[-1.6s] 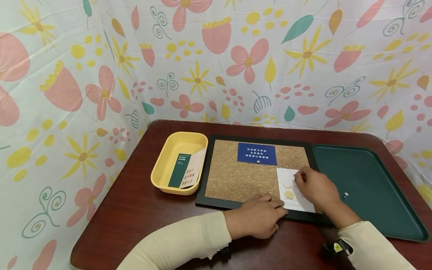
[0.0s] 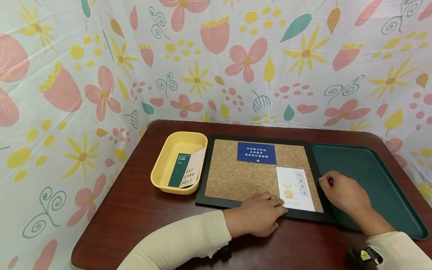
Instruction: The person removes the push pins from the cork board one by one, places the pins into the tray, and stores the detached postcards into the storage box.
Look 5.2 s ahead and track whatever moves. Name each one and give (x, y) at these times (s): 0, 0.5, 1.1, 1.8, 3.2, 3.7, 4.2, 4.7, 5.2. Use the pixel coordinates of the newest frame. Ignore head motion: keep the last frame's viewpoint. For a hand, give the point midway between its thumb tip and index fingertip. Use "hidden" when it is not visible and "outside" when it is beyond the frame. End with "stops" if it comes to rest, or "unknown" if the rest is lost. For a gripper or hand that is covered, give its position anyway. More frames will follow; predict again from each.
right hand: (329, 181) (333, 182) (335, 183) (318, 190) (312, 191) (304, 170) (305, 168) (308, 167) (314, 168)

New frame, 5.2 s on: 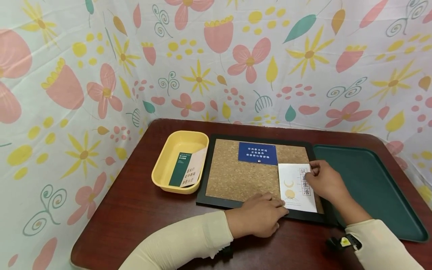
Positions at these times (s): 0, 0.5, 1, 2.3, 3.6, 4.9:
white postcard with yellow moons: (297, 187) (297, 188) (295, 188) (288, 184) (275, 179) (250, 172)
left hand: (290, 219) (290, 219) (288, 217) (221, 162) (167, 155) (166, 156)
right hand: (316, 170) (318, 184) (317, 185) (311, 183) (298, 178) (272, 171)

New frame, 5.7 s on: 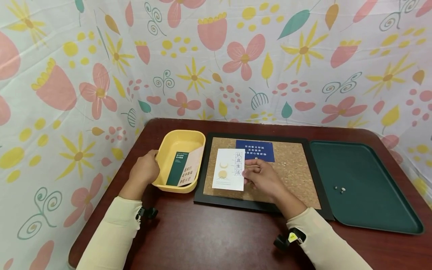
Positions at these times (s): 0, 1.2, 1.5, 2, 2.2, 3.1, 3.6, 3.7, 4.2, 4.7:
white postcard with yellow moons: (229, 170) (213, 166) (214, 163) (210, 165) (207, 165) (178, 167) stops
left hand: (163, 155) (163, 155) (163, 155) (163, 155) (163, 155) (163, 155) (162, 154) (163, 153) (187, 151) (218, 159)
right hand: (251, 168) (235, 166) (235, 164) (231, 165) (227, 164) (226, 167) (229, 167) (229, 166) (237, 166) (249, 164)

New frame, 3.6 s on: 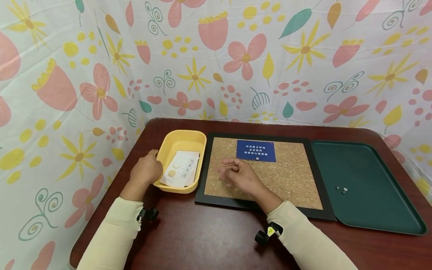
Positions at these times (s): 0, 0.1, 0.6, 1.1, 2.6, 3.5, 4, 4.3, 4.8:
left hand: (163, 154) (164, 154) (188, 151) (219, 159) (252, 171) stops
right hand: (230, 167) (230, 167) (238, 166) (250, 164) (265, 158) stops

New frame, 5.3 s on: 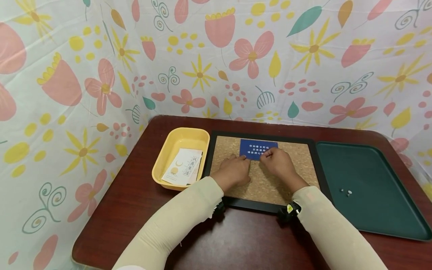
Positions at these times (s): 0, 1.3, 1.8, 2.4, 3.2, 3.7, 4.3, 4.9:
small silver push pin: (261, 157) (277, 159) (281, 160) (285, 163) (295, 163) (299, 164) (304, 166) (309, 167)
right hand: (271, 158) (285, 161) (289, 162) (294, 163) (303, 164) (307, 165) (312, 166) (316, 167)

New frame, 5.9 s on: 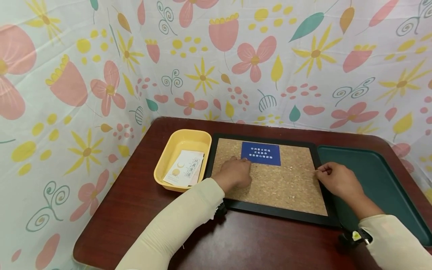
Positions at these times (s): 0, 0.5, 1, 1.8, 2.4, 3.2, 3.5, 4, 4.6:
small silver push pin: (316, 172) (320, 173) (323, 174) hidden hidden (343, 179) stops
right hand: (325, 172) (328, 173) (332, 174) (331, 173) (318, 169) (290, 164) (288, 164) (288, 163) (289, 159)

